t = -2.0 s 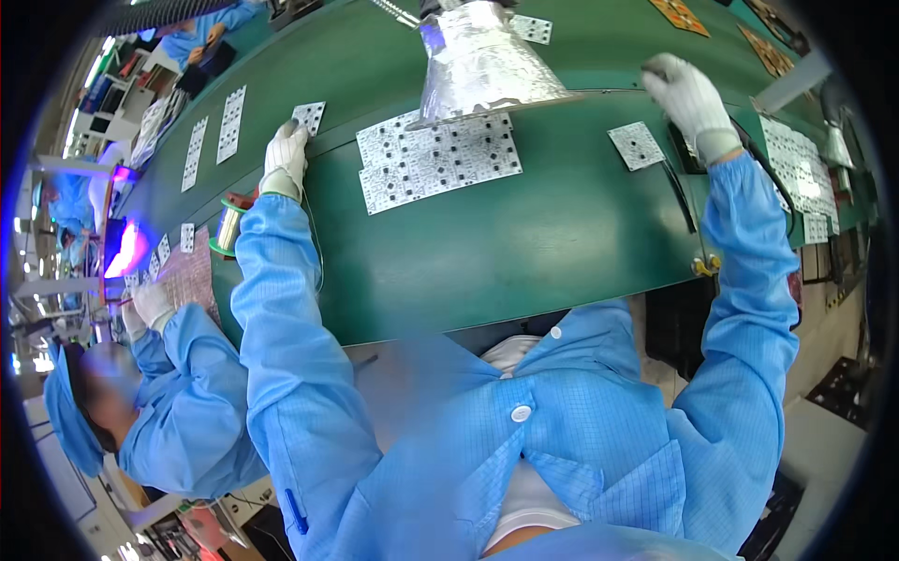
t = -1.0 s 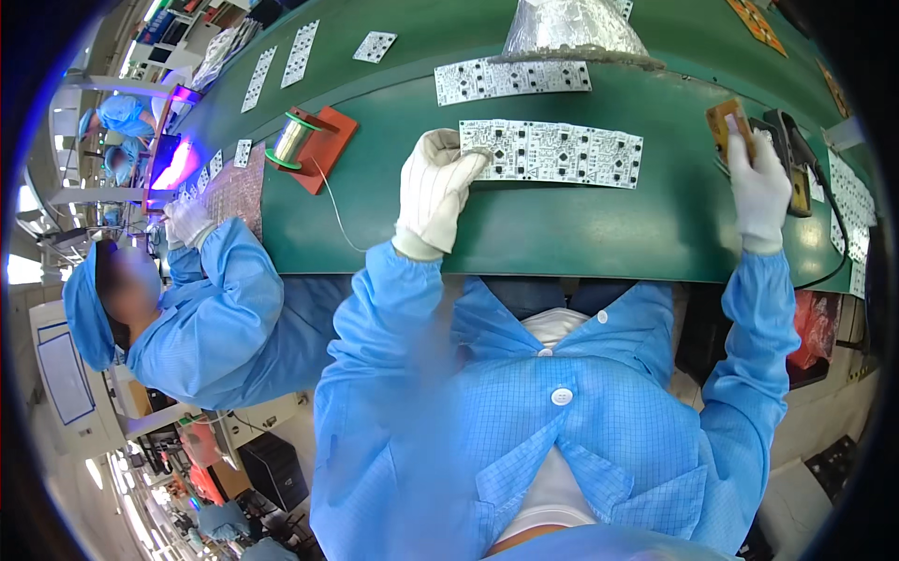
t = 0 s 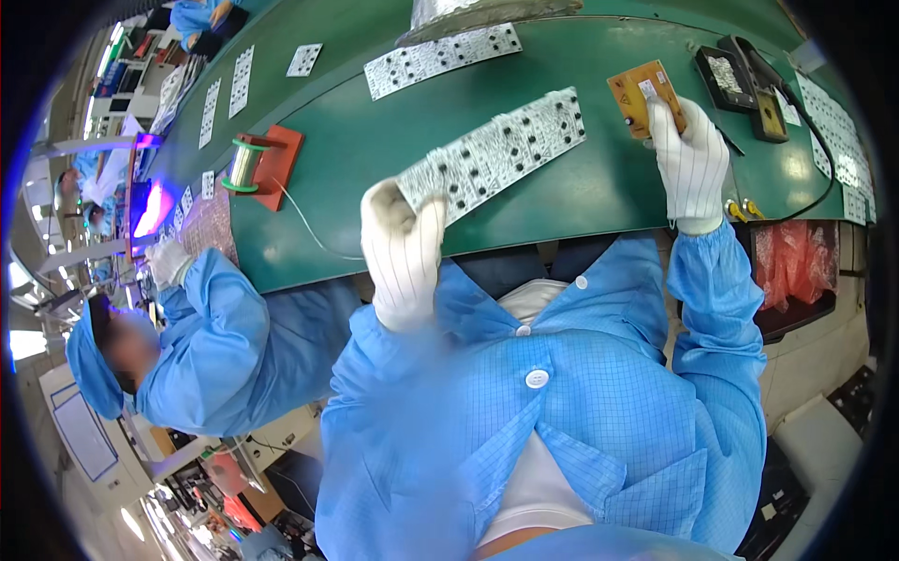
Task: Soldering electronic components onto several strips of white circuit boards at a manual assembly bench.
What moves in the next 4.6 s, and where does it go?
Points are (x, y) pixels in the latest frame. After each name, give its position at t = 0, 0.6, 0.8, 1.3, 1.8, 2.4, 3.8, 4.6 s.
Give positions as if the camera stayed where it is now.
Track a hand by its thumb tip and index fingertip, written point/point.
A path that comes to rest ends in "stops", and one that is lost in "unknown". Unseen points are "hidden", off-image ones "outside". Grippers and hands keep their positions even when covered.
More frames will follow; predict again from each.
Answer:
small white circuit board with orange back: (646, 100) (546, 201) (667, 115) (652, 100) (660, 107) stops
white circuit board strip: (487, 160) (518, 149) (489, 153) (504, 162) (518, 165) (483, 173) (459, 167) (522, 151)
small white circuit board: hidden hidden hidden hidden hidden hidden (654, 47) outside
left hand: (438, 199)/(415, 182) (433, 200)/(446, 193) (411, 204)/(428, 194) (409, 227)/(412, 197) (362, 242)/(421, 181) (491, 202)/(483, 168) (491, 222)/(512, 177) (471, 169)/(479, 159)
right hand: (647, 110)/(657, 98) (557, 206)/(565, 187) (653, 140)/(653, 135) (654, 114)/(672, 100) (627, 182)/(608, 147) (562, 161)/(574, 140) (657, 59)/(640, 39) (575, 166)/(561, 147)

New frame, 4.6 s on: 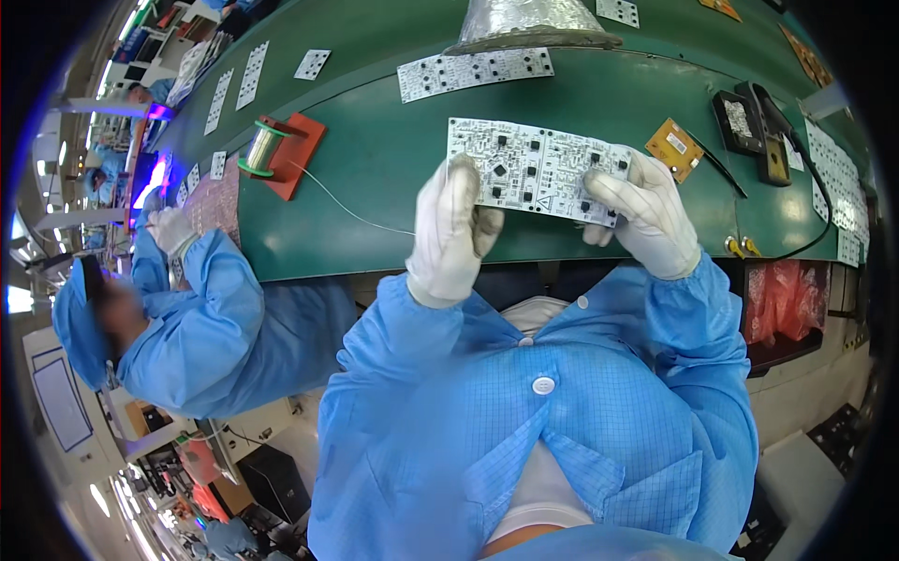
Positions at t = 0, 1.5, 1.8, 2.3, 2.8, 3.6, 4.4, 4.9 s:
small white circuit board with orange back: (674, 149) (674, 149) (674, 149) (674, 149) (674, 149) (677, 149) (574, 256) (706, 154)
white circuit board strip: (539, 171) (509, 192) (505, 189) (510, 192) (365, 28) (351, 23) stops
white circuit board strip: (475, 70) (475, 70) (475, 70) (475, 70) (475, 70) (471, 76) (578, 186) (575, 206)
small white circuit board: hidden (622, 134) (626, 143) (607, 177) (658, 4) (645, 7) hidden hidden
left hand: (492, 182)/(499, 174) (490, 227)/(512, 179) (496, 223)/(516, 179) (503, 207)/(507, 177) (350, 45)/(351, 36) (435, 95)/(412, 81) (504, 223)/(501, 248) (499, 261)/(505, 241)
right hand: (590, 191)/(578, 172) (624, 177)/(617, 150) (622, 185)/(623, 158) (626, 185)/(630, 175) (660, 5)/(683, 16) (685, 173)/(691, 142) (618, 263)/(616, 239) (712, 179)/(714, 161)

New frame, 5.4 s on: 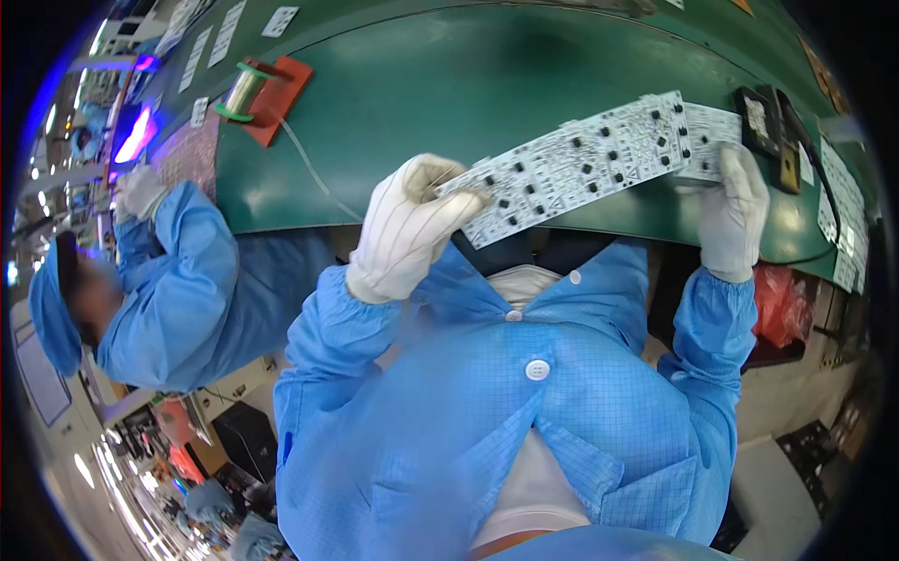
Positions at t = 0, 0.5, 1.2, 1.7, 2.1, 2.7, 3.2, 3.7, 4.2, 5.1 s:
small white circuit board with orange back: (709, 143) (534, 212) (695, 114) (703, 103) stops
white circuit board strip: (569, 165) (572, 143) (562, 166) (583, 206) (534, 159) (398, 157) (431, 137) (453, 129) (443, 122) (454, 109)
small white circuit board: hidden hidden hidden hidden hidden (603, 149) (576, 194) (605, 219) (549, 270) outside
left hand: (477, 211)/(470, 194) (502, 192)/(490, 173) (472, 216)/(466, 201) (450, 266)/(422, 256) (443, 242)/(418, 199) (453, 168)/(456, 126) (470, 193)/(474, 115) (496, 192)/(484, 109) (492, 160)/(480, 106) (490, 166)/(491, 109)
right hand: (732, 155)/(715, 139) (572, 231)/(575, 201) (702, 110)/(709, 109) (647, 192)/(651, 152) (651, 172)/(642, 154) (607, 171)/(603, 156) (579, 200)/(581, 176) (612, 207)/(621, 190) (576, 250)/(578, 235) outside

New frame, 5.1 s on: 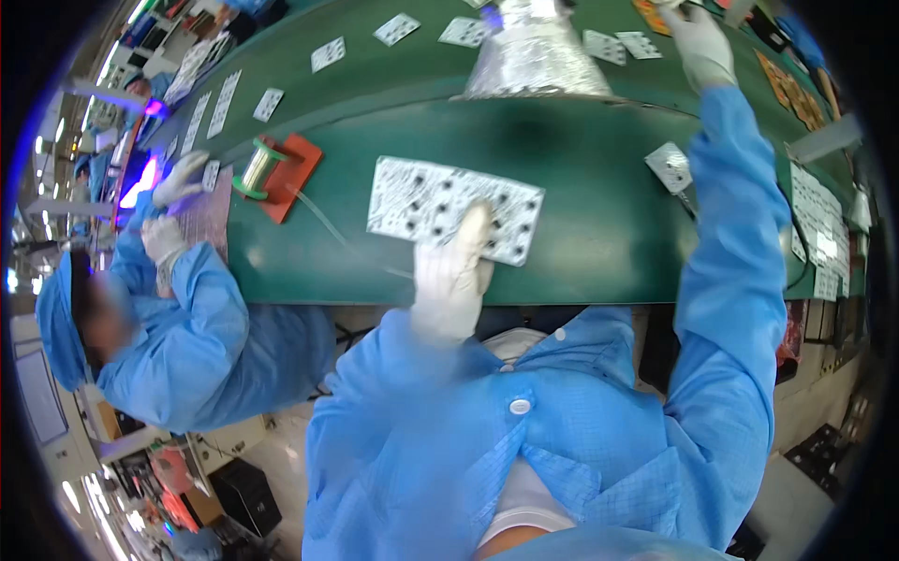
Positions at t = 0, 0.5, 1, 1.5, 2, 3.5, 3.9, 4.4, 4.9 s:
white circuit board strip: (455, 208) (522, 221) (466, 221) (483, 220) (470, 215) (502, 229) (390, 116) (377, 56) (377, 56)
small white circuit board: hidden hidden (569, 244) (574, 256) (553, 276) (624, 218) (690, 86) (594, 17) (594, 17)
solder wire: (337, 234) (337, 234) (337, 234) (337, 234) (337, 234) (337, 234) (337, 234) (310, 185) (293, 150)
left hand: (485, 250)/(485, 202) (496, 250)/(486, 200) (477, 252)/(471, 206) (484, 253)/(480, 195) (485, 254)/(474, 203) (506, 252)/(509, 213) (399, 134)/(394, 114) (348, 79)/(338, 88) (397, 83)/(387, 98)
right hand: (669, 19)/(678, 24) (581, 224)/(568, 220) (579, 232)/(584, 219) (591, 237)/(600, 205) (596, 243)/(588, 225) (601, 200)/(592, 196) (691, 88)/(691, 88) (569, 29)/(566, 24) (631, 26)/(642, 29)

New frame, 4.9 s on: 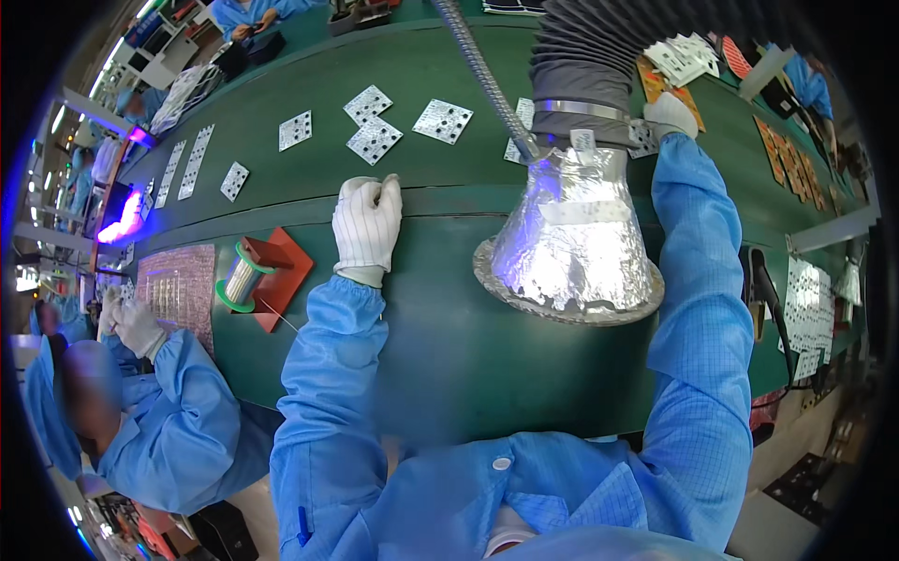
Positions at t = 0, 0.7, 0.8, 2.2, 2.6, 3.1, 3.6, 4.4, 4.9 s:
white circuit board strip: hidden (716, 236) (694, 257) (490, 277) (497, 276) (481, 272) stops
white circuit board strip: hidden hidden hidden (769, 189) (652, 374) (570, 363) stops
soldering iron: (763, 280) (763, 280) (763, 280) (763, 280) (763, 280) (763, 280) (776, 292) (697, 376) (597, 428)
solder wire: (281, 316) (395, 317) (401, 328) (317, 409) (318, 435) (382, 443) (402, 428) (416, 413) (408, 401)
left hand: (394, 180)/(382, 196) (389, 182)/(386, 180) (390, 186)/(390, 187) (500, 352)/(476, 332) (449, 320)/(454, 305) (525, 431)/(529, 419) (556, 403)/(538, 393) (564, 413)/(565, 404) (569, 423)/(566, 410)
right hand: (649, 104)/(659, 106) (780, 219)/(773, 234) (762, 246)/(753, 260) (806, 161)/(808, 154) (729, 338)/(717, 329) (781, 328)/(781, 313) (788, 304)/(792, 290) (690, 370)/(699, 357) (592, 443)/(593, 445)

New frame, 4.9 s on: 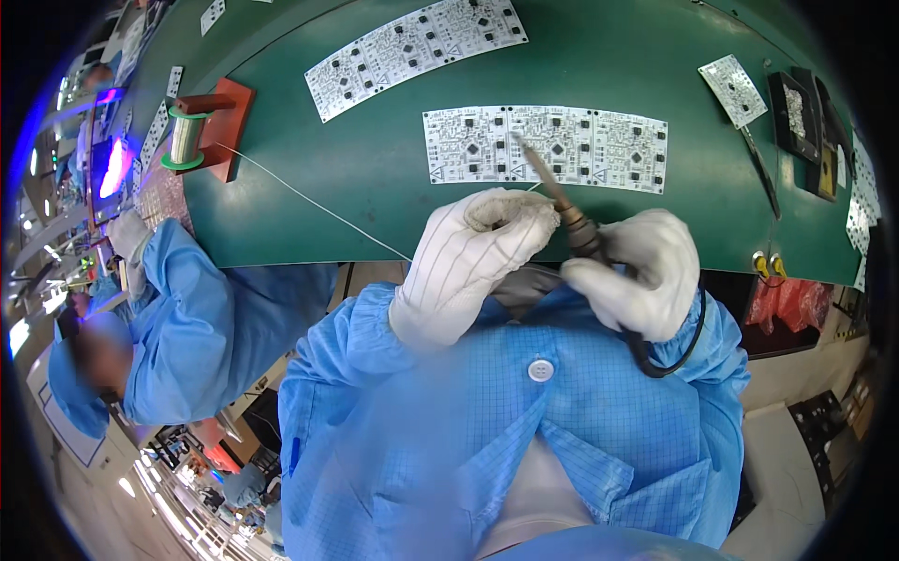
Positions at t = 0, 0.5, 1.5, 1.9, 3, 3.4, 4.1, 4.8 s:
white circuit board strip: (546, 146) (546, 146) (546, 146) (546, 142) (557, 158) (558, 180) (558, 173) (298, 93)
soldering iron: (583, 231) (527, 245) (649, 163) (678, 147) (737, 141) (733, 137) (729, 140) (724, 128)
solder wire: (316, 205) (313, 213) (289, 212) (251, 243) (253, 230) (254, 229) (240, 243) hidden
left hand: (542, 224)/(546, 211) (500, 263)/(519, 217) (460, 224)/(470, 193) (407, 174)/(409, 173) (435, 228)/(371, 234) (453, 263)/(382, 279) (420, 197)/(396, 180) (214, 183)/(208, 165)
right hand: (589, 267)/(584, 266) (523, 291)/(546, 259) (650, 183)/(663, 165) (686, 170)/(701, 154) (696, 154)/(718, 129) (691, 148)/(713, 126) (694, 154)/(710, 131) (688, 145)/(700, 125)

